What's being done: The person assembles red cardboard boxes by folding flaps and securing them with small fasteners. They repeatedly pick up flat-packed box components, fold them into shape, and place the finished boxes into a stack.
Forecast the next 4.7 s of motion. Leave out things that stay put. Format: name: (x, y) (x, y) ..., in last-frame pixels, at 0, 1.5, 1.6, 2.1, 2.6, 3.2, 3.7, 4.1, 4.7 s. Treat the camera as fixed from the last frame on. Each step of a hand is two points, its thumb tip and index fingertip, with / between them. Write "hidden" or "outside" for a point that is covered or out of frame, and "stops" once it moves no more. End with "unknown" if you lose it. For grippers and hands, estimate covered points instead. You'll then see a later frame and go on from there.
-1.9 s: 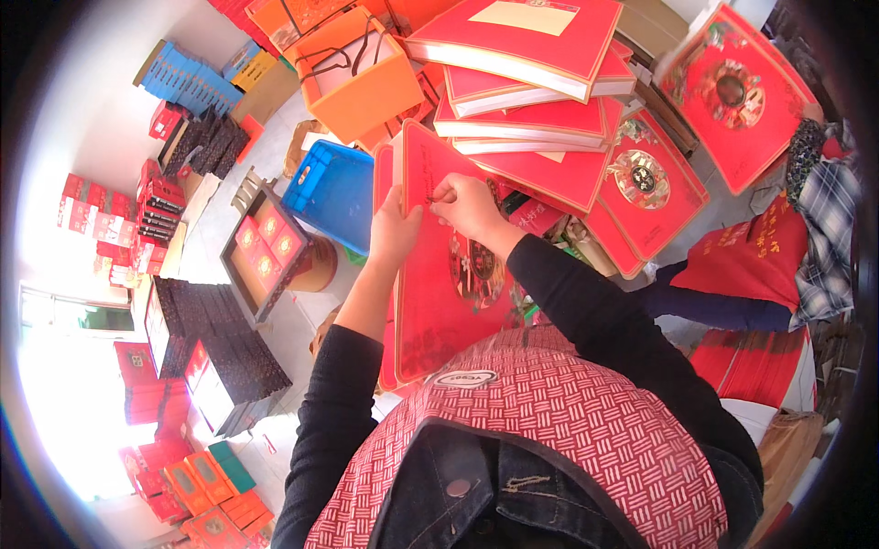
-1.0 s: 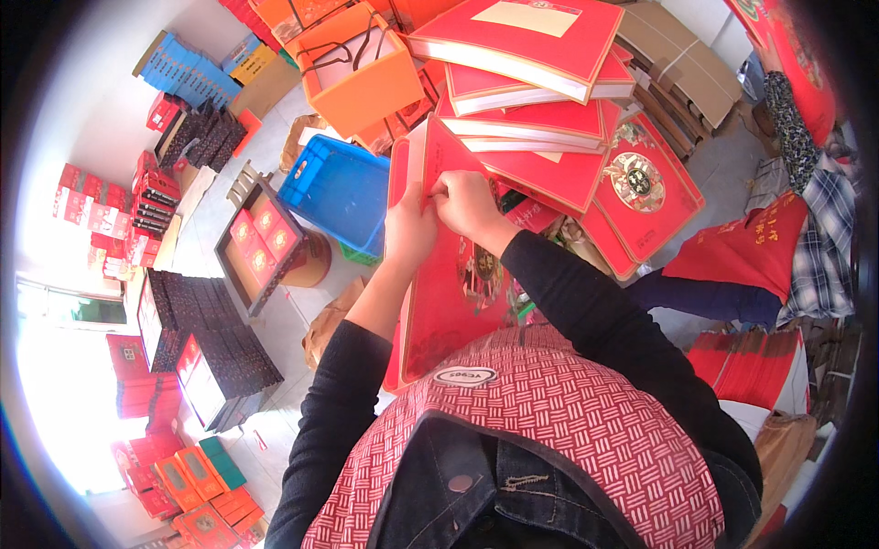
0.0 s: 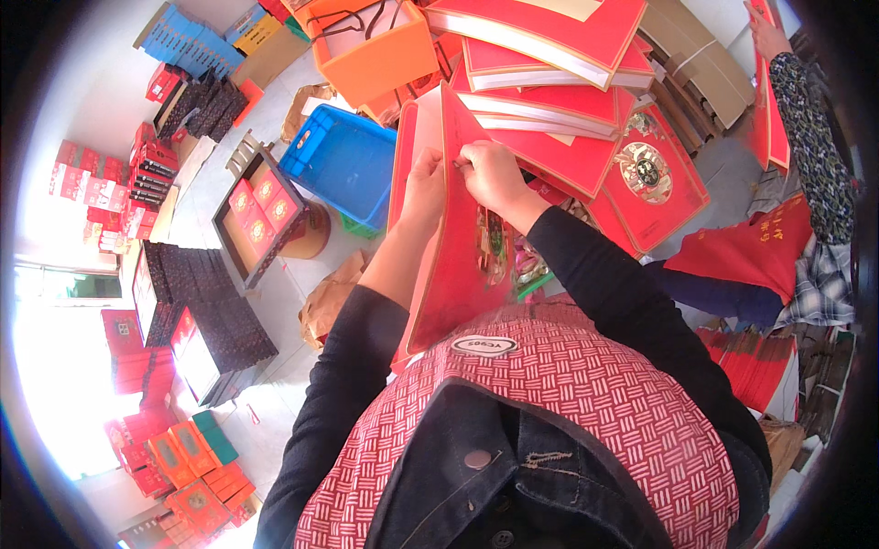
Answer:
red paper gift bag: (453, 247) (467, 233) (467, 233) (482, 222) (498, 206) (499, 204) (475, 215) (435, 219) (435, 211)
gold ribbon handle: (460, 162) hidden hidden hidden hidden hidden hidden (566, 188) (473, 198)
left hand: (447, 156)/(454, 158) (486, 155)/(486, 151) (489, 151)/(489, 152) (508, 157)/(512, 153) (521, 159)/(518, 153) (525, 162)/(522, 159) (470, 280)/(462, 271) (419, 260)/(413, 254) (419, 256)/(416, 241)
right hand: (464, 162)/(460, 159) (499, 156)/(505, 176) (502, 155)/(508, 176) (518, 153)/(516, 167) (524, 159)/(524, 170) (520, 162)/(521, 169) (538, 190)/(539, 208) (654, 237)/(651, 254) (489, 238)/(487, 228)

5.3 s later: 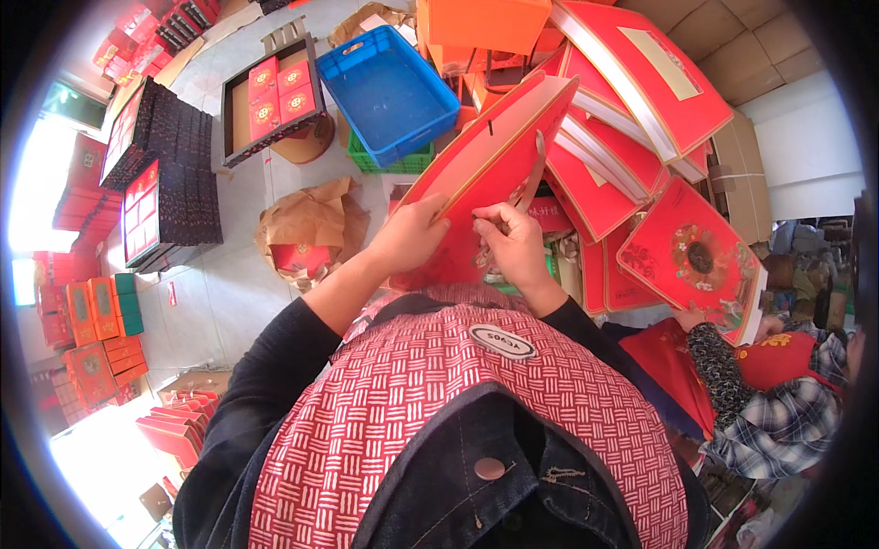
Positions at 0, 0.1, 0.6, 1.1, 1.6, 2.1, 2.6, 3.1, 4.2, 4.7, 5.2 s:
red paper gift bag: (478, 178) (478, 179) (478, 181) (471, 185) (483, 184) (491, 181) (504, 191) (518, 186) (519, 207) (538, 209) (397, 268)
gold ribbon handle: (530, 181) (530, 178) (531, 184) (526, 184) (536, 187) (542, 187) (545, 208) (552, 209) hidden hidden (478, 300)
left hand: (447, 223)/(443, 216) (446, 221)/(445, 213) (448, 224)/(451, 205) (452, 236)/(459, 211) (459, 211)/(462, 215) (473, 220)/(479, 230) (478, 224)/(482, 227) (492, 231)/(498, 221) (500, 273)/(492, 258) (517, 257)/(507, 258) (406, 312)/(405, 307)
right hand: (481, 224)/(477, 219) (477, 221)/(475, 215) (473, 224)/(474, 221) (474, 225)/(472, 226) (483, 219)/(482, 215) (503, 198)/(493, 233) (514, 225)/(502, 240) (496, 247)/(493, 243) (504, 278)/(507, 264) (498, 275)/(497, 267) (535, 255)/(530, 244)

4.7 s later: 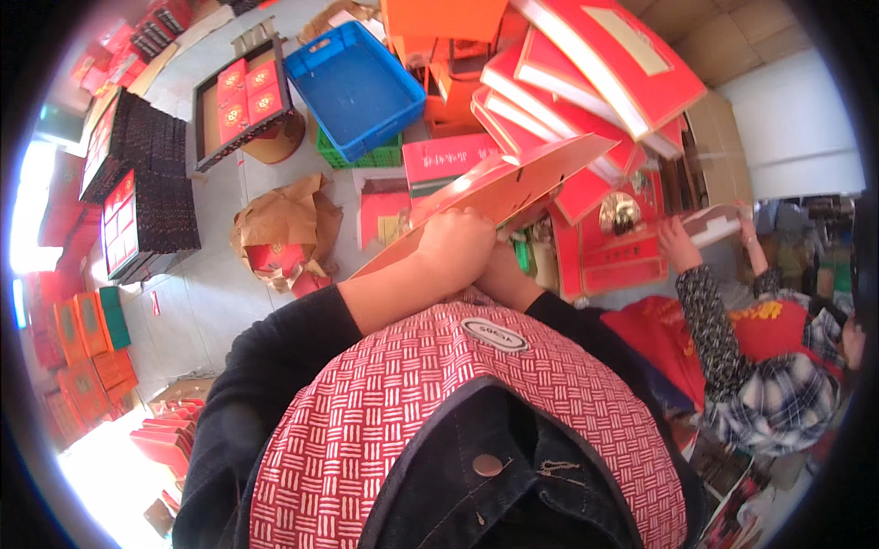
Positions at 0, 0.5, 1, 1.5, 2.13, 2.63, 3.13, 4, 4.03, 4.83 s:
red paper gift bag: (501, 192) (361, 257) (141, 483) (178, 481) (166, 465) stops
red paper gift bag: (611, 55) (611, 55) (611, 55) (611, 55) (611, 55) (611, 55) (611, 55) (611, 55) (611, 55) (617, 118)
gold ribbon handle: hidden (441, 287) (153, 479) (176, 487) (174, 486) hidden hidden hidden hidden hidden
left hand: (481, 242)/(471, 243) (368, 300)/(368, 296) outside (215, 494)/(215, 493) (231, 455)/(231, 453) (334, 397)/(336, 389) (372, 381)/(373, 377) (409, 288)/(412, 286) (418, 272)/(420, 271) (459, 80)/(478, 96)
right hand: (467, 264)/(466, 256) (503, 242)/(497, 231) (401, 313)/(399, 307) (340, 362)/(342, 355) (345, 373)/(350, 365) (466, 327)/(470, 329) (504, 263)/(503, 267) (558, 242)/(552, 237) (574, 236)/(567, 232) (636, 231)/(631, 228)

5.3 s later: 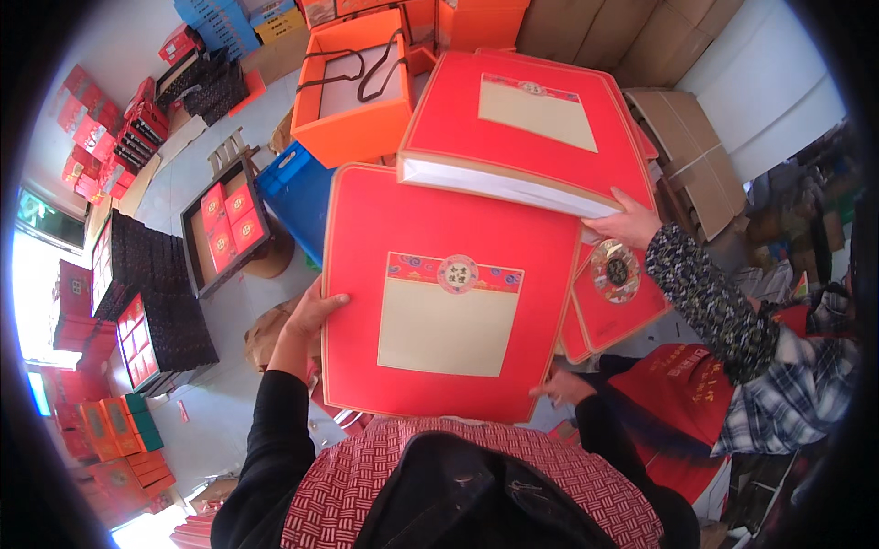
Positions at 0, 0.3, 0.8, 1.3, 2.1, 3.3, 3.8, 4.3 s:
red paper gift bag: (446, 295) (394, 307) (451, 301) (449, 315) hidden (496, 369) (529, 343) (517, 341)
gold ribbon handle: hidden hidden hidden hidden (526, 354) (615, 413) (521, 344) (519, 328)
left hand: (363, 287)/(364, 262) (316, 345)/(319, 321) (356, 320)/(352, 296) (356, 332)/(325, 284) (486, 324)/(529, 358) (526, 413)/(512, 420) (521, 330)/(522, 315) (515, 334)/(529, 324)
right hand: (532, 407)/(531, 384) (502, 382)/(504, 354) (547, 340)/(552, 324) (578, 317)/(581, 309) (533, 375)/(526, 368) (776, 397)/(761, 406) (677, 427)/(668, 422) (541, 329)/(539, 330)

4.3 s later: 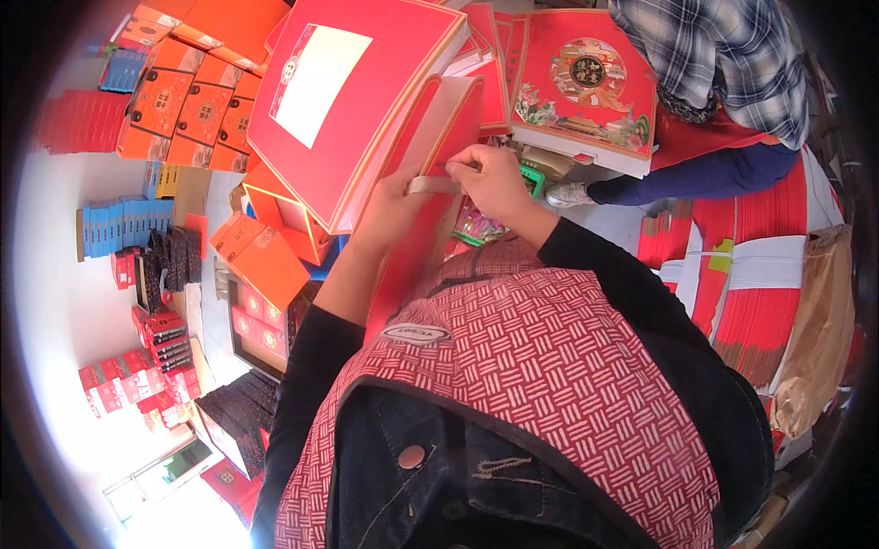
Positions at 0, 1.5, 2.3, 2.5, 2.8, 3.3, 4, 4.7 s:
red paper gift bag: (423, 199) (422, 182) (429, 174) (441, 178) (434, 178) (410, 209) (392, 223) (406, 212)
gold ribbon handle: (433, 185) (436, 210) (456, 198) (471, 203) (474, 188) (546, 182) (505, 173) (450, 200)
left hand: (431, 194)/(439, 174) (423, 178)/(435, 168) (438, 167)/(446, 169) (459, 171)/(462, 167) (454, 178)/(453, 177) (388, 272)/(381, 264) (360, 296)/(363, 280) (396, 271)/(392, 271)
right hand: (449, 167)/(454, 169) (458, 170)/(454, 173) (463, 146)/(460, 169) (483, 169)/(473, 178) (474, 172)/(474, 181) (621, 183)/(629, 196) (599, 127)/(590, 115) (416, 258)/(417, 256)

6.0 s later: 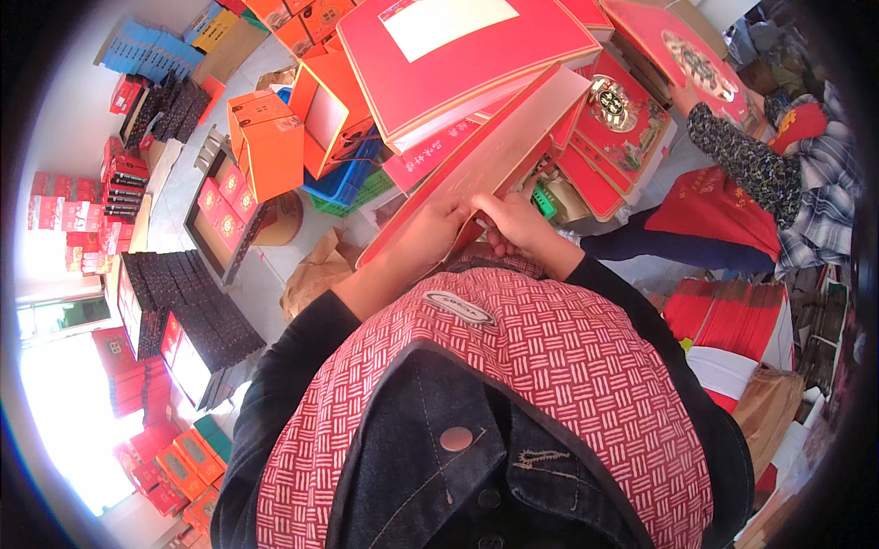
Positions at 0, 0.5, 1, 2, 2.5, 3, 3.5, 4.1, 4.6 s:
red paper gift bag: (488, 165) (505, 186) (508, 183) (478, 196) (448, 179) (417, 170) (322, 244) (285, 310) (255, 299)
gold ribbon handle: (481, 220) (486, 227) (491, 234) hidden hidden (405, 217) hidden hidden hidden
gold ribbon handle: hidden hidden hidden (568, 230) (489, 237) (304, 259) (326, 276) (349, 343) (467, 213)
left hand: (461, 201)/(472, 208) (469, 219)/(472, 217) (490, 236)/(498, 202) (448, 262)/(459, 237) (435, 252)/(432, 239) (188, 258)/(203, 252) (302, 211)/(329, 230) (265, 266)/(277, 271) (232, 337)/(234, 348)
right hand: (475, 196)/(485, 226) (498, 229)/(488, 220) (500, 228)/(497, 223) (585, 215)/(579, 200) (475, 225)/(459, 207) (490, 125)/(502, 123) (325, 243)/(351, 230) (287, 319)/(292, 294) (444, 101)/(405, 98)

